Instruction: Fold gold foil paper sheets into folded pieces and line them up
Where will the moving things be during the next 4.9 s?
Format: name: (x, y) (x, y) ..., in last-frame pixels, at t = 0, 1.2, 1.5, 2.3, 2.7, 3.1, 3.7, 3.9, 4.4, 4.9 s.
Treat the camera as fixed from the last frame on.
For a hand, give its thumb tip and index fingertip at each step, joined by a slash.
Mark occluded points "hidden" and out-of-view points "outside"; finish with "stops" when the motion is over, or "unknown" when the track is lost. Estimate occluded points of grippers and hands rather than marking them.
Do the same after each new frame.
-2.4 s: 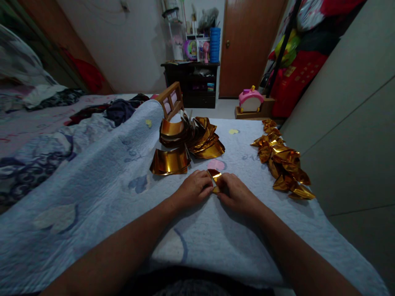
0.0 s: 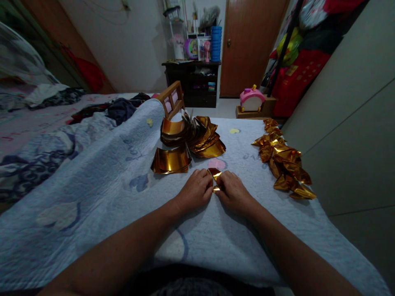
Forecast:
left hand: (213, 187)/(212, 189) (211, 187)/(211, 188) (211, 188)/(212, 189) (213, 197)/(215, 190) (215, 187)/(218, 187) (213, 188)/(216, 177) (211, 182)/(211, 183) stops
right hand: (218, 188)/(218, 188) (218, 188)/(213, 178) (222, 191)/(214, 181) (224, 192)/(220, 188) (225, 190)/(220, 186) (222, 184)/(220, 186) (224, 184)/(221, 185) (232, 185)/(226, 183) (226, 184)/(222, 186) (231, 184)/(226, 186)

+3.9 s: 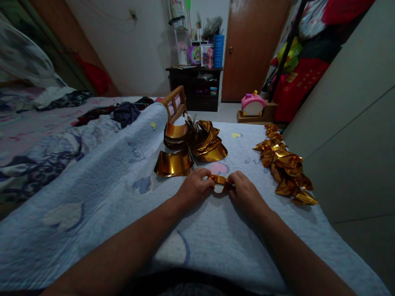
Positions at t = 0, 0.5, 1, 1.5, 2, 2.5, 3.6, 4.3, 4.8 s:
right hand: (234, 189)/(228, 187) (228, 188)/(224, 190) (232, 188)/(227, 190) (230, 186)/(230, 191) (226, 187)/(224, 190) (225, 189)/(223, 190) (226, 185)/(225, 186) stops

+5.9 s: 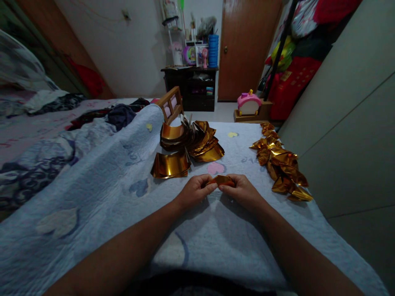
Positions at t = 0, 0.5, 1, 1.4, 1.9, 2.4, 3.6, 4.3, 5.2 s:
left hand: (218, 185)/(211, 191) (217, 184)/(213, 191) (215, 180)/(210, 190) (214, 180)/(210, 190) (216, 183)/(215, 173) (212, 180)/(212, 177) (217, 180)/(216, 180) stops
right hand: (218, 187)/(220, 188) (221, 187)/(224, 188) (227, 184)/(228, 190) (230, 184)/(228, 189) (224, 184)/(231, 189) (228, 182)/(226, 183) (220, 183)/(220, 186) (222, 184)/(216, 185) (224, 183)/(218, 182)

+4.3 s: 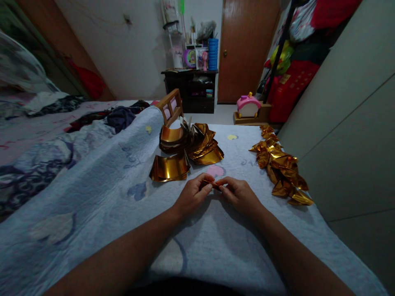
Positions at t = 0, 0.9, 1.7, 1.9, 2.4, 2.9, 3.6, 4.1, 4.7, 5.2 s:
left hand: (213, 185)/(216, 184) (213, 186)/(217, 183) (210, 183)/(215, 176) (209, 183)/(215, 177) (207, 184)/(215, 177) (206, 187)/(215, 176) (207, 184)/(213, 181) (206, 184)/(213, 180) (210, 185)/(211, 172) (213, 190)/(216, 186)
right hand: (221, 188)/(215, 188) (224, 187)/(218, 185) (225, 185)/(219, 184) (224, 185)/(219, 184) (224, 186)/(220, 184) (223, 187)/(221, 187) (223, 186)/(220, 186) (223, 185)/(221, 186) (226, 184)/(225, 185) (224, 184)/(226, 191)

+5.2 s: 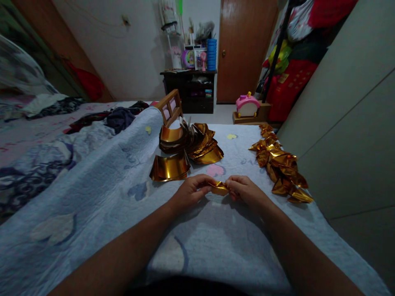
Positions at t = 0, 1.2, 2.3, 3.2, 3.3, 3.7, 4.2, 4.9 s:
small folded gold foil piece: (220, 188) (221, 183) (219, 185) (217, 180) (217, 178) (227, 165) hidden hidden
left hand: (213, 189)/(217, 185) (212, 187)/(214, 183) (210, 184)/(211, 184) (209, 176)/(209, 174) (209, 176)/(209, 172) (209, 178)/(207, 168) (211, 182)/(211, 173) (211, 184)/(212, 176)
right hand: (224, 182)/(226, 190) (229, 182)/(230, 182) (227, 184)/(228, 185) (227, 184)/(227, 184) (228, 183)/(229, 183) (235, 174)/(231, 175) (248, 165)/(254, 151) (250, 165)/(280, 147)

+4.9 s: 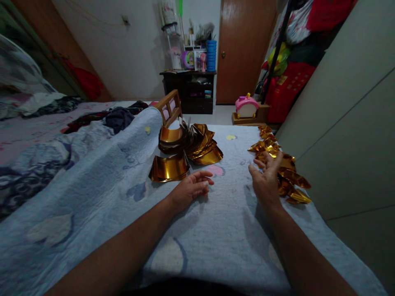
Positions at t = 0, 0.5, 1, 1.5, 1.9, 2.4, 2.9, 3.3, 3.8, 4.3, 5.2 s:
flat gold foil sheet with white back: (169, 169) (169, 169) (169, 169) (169, 167) (170, 166) (170, 166) (170, 163) (183, 152) (216, 174) (215, 175) (226, 185)
left hand: (210, 185)/(211, 176) (201, 178)/(203, 174) (190, 168)/(185, 160) (183, 166)/(186, 169) (185, 166)/(183, 173) (181, 161)/(180, 172) (179, 162)/(179, 163) (182, 163)/(182, 163) (205, 187)/(209, 184) (203, 181)/(206, 184) (198, 179)/(202, 171)
right hand: (249, 166)/(278, 148) (241, 170)/(243, 158) (240, 170)/(241, 161) (235, 180)/(232, 170) (233, 184)/(230, 173) (233, 184)/(230, 174) (234, 183)/(231, 174) (233, 182)/(231, 172) (232, 185)/(224, 175) (238, 173)/(236, 164) (235, 182)/(233, 178)

